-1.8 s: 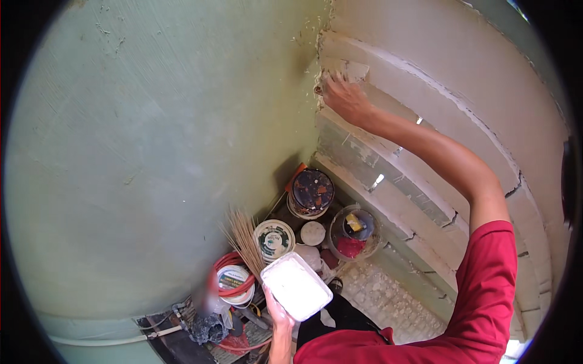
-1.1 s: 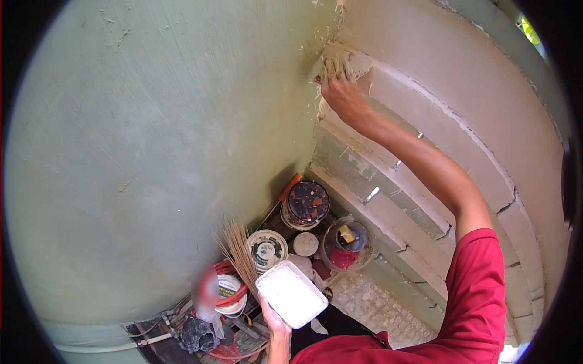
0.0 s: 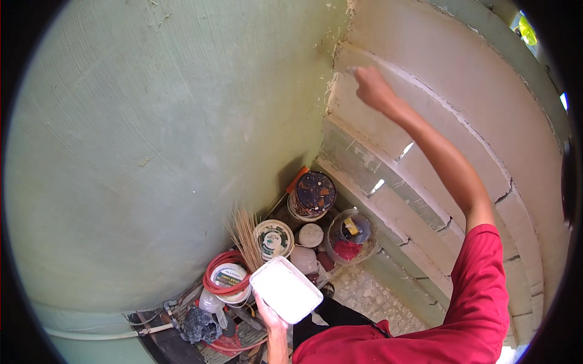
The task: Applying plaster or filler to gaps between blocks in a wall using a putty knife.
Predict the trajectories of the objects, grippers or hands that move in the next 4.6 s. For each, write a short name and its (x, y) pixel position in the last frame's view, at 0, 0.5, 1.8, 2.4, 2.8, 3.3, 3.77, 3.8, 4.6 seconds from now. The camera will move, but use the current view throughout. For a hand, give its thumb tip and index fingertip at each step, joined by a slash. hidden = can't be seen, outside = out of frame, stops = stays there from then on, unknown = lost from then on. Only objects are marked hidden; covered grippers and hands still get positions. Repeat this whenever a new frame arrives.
white rectangular plaster tub: (286, 289) (288, 292) (298, 290) (303, 287) (302, 286) (305, 285) (299, 288) (300, 288) (310, 287)
plaster-covered putty knife: (357, 73) (358, 47) (355, 76) (380, 91) (352, 58) (354, 87) (390, 106) (380, 95) (366, 78)
left hand: (253, 293)/(264, 278) (255, 297)/(265, 282) (266, 297)/(274, 281) (270, 293)/(279, 278) (268, 292)/(275, 277) (271, 292)/(279, 277) (268, 296)/(275, 280) (269, 295)/(277, 279) (280, 292)/(288, 277)
right hand: (361, 84)/(352, 78) (371, 59)/(356, 45) (371, 76)/(363, 78) (393, 93)/(383, 99) (354, 57)/(355, 52) (358, 90)/(355, 91) (399, 110)/(397, 114) (392, 103)/(391, 107) (371, 90)/(375, 91)

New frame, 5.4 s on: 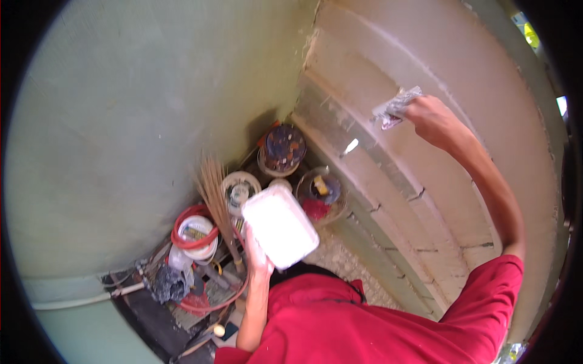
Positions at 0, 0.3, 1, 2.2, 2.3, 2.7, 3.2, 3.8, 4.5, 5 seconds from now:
white rectangular plaster tub: (280, 227) (303, 212) (315, 233) (318, 239) (319, 240) (324, 242) (333, 207) (333, 164) (306, 207) (300, 216)
plaster-covered putty knife: (396, 107) (343, 192) (336, 227) (322, 245) (323, 245) (334, 239) (372, 210) (394, 108) (400, 74) (418, 66)
left hand: (246, 223)/(260, 210) (265, 206)/(282, 193) (285, 221)/(296, 209) (295, 225)/(304, 218) (296, 227)/(305, 220) (299, 225)/(308, 218) (310, 190)/(324, 185) (306, 146)/(321, 141) (276, 194)/(289, 186) (268, 207)/(282, 197)
right hand: (414, 122)/(408, 119) (352, 199)/(352, 193) (347, 232)/(346, 217) (329, 252)/(329, 243) (329, 251)/(329, 243) (343, 244)/(341, 233) (386, 221)/(377, 205) (397, 121)/(395, 115) (403, 61)/(398, 66) (424, 60)/(419, 60)

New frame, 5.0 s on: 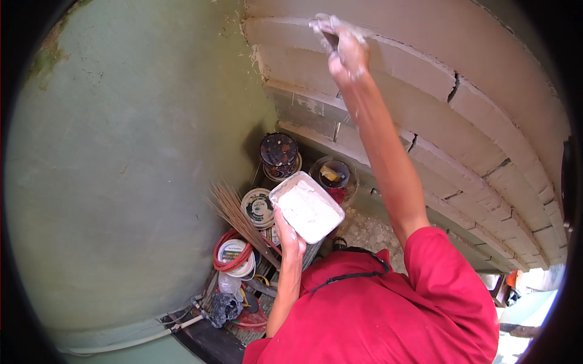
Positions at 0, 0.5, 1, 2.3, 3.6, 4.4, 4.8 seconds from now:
white rectangular plaster tub: (307, 207) (307, 211) (307, 216) (303, 221) (281, 224) stops
plaster-covered putty knife: (333, 33) (380, 70) (386, 63) (401, 95) (408, 68) (372, 92) (360, 58)
left hand: (275, 208)/(287, 197) (275, 211)/(287, 200) (274, 217)/(287, 205) (272, 222)/(284, 210) (250, 225)/(262, 214) (253, 218)/(264, 208) (252, 224)/(264, 213)
right hand: (334, 25)/(332, 27) (378, 60)/(374, 60) (390, 50)/(382, 49) (403, 111)/(402, 97) (397, 88)/(405, 67) (375, 90)/(375, 88) (367, 51)/(367, 51)

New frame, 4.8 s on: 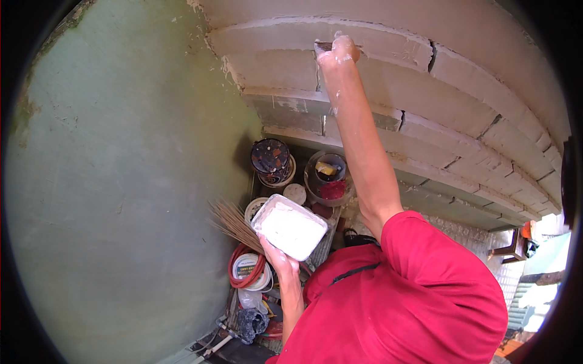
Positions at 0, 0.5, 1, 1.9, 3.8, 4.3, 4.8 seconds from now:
white rectangular plaster tub: (289, 227) (290, 226) (290, 228) (290, 231) (289, 249) (295, 248) (294, 249)
plaster-covered putty knife: (330, 46) (321, 45) (351, 74) (427, 64) (311, 36) (346, 41) (373, 47)
left hand: (259, 236)/(267, 222) (260, 233)/(269, 220) (259, 236)/(268, 223) (260, 238)/(270, 224) (262, 264)/(267, 249) (266, 261)/(273, 245) (263, 261)/(271, 246)
right hand: (335, 38)/(336, 39) (313, 51)/(319, 44) (349, 78)/(349, 70) (415, 75)/(417, 74) (310, 57)/(307, 45) (352, 65)/(350, 55) (377, 70)/(378, 62)

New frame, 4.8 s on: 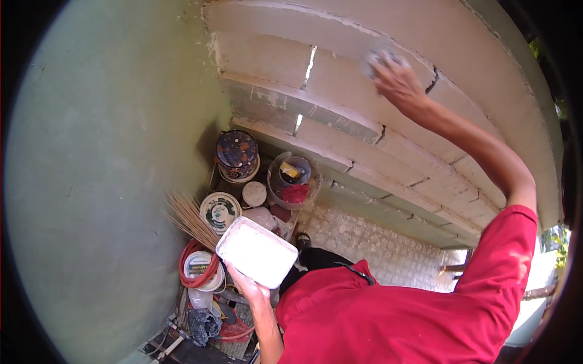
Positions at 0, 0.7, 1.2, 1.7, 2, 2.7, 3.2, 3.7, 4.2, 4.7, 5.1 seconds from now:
white rectangular plaster tub: (257, 252) (270, 247) (268, 247) (259, 257) (262, 256) (258, 256) (258, 251) (258, 246) (257, 243) (259, 241) (262, 241)
plaster-covered putty knife: (381, 60) (430, 90) (428, 102) (382, 99) (368, 93) (327, 79) (404, 93) (404, 101) (431, 99) (411, 93) (397, 96)
left hand: (224, 263)/(232, 246) (237, 254)/(246, 238) (236, 256)/(244, 239) (226, 267)/(233, 249) stops
right hand: (378, 83)/(380, 76) (420, 113)/(423, 100) (431, 117)/(430, 108) (378, 106)/(378, 101) (363, 102)/(365, 94) (328, 91)/(326, 86) (391, 94)/(398, 95) (389, 103)/(402, 98) (420, 117)/(436, 96) (404, 113)/(408, 87) (389, 107)/(400, 90)

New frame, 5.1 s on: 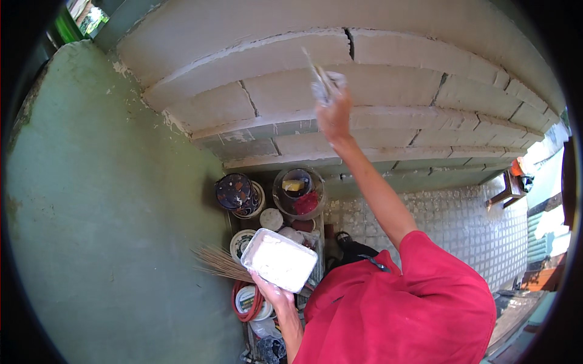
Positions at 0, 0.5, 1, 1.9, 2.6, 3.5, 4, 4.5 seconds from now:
white rectangular plaster tub: (279, 260) (278, 259) (277, 257) (294, 241) (345, 209) (324, 196) (329, 190) (317, 192)
plaster-covered putty knife: (322, 78) (332, 68) (359, 69) (378, 82) (389, 61) (388, 63) (429, 81) (367, 61)
right hand: (321, 93)/(319, 72) (331, 76)/(332, 67) (350, 73)/(351, 66) (382, 89)/(383, 81) (388, 88)/(394, 63) (381, 82)/(389, 64) (423, 89)/(428, 77) (365, 86)/(369, 69)

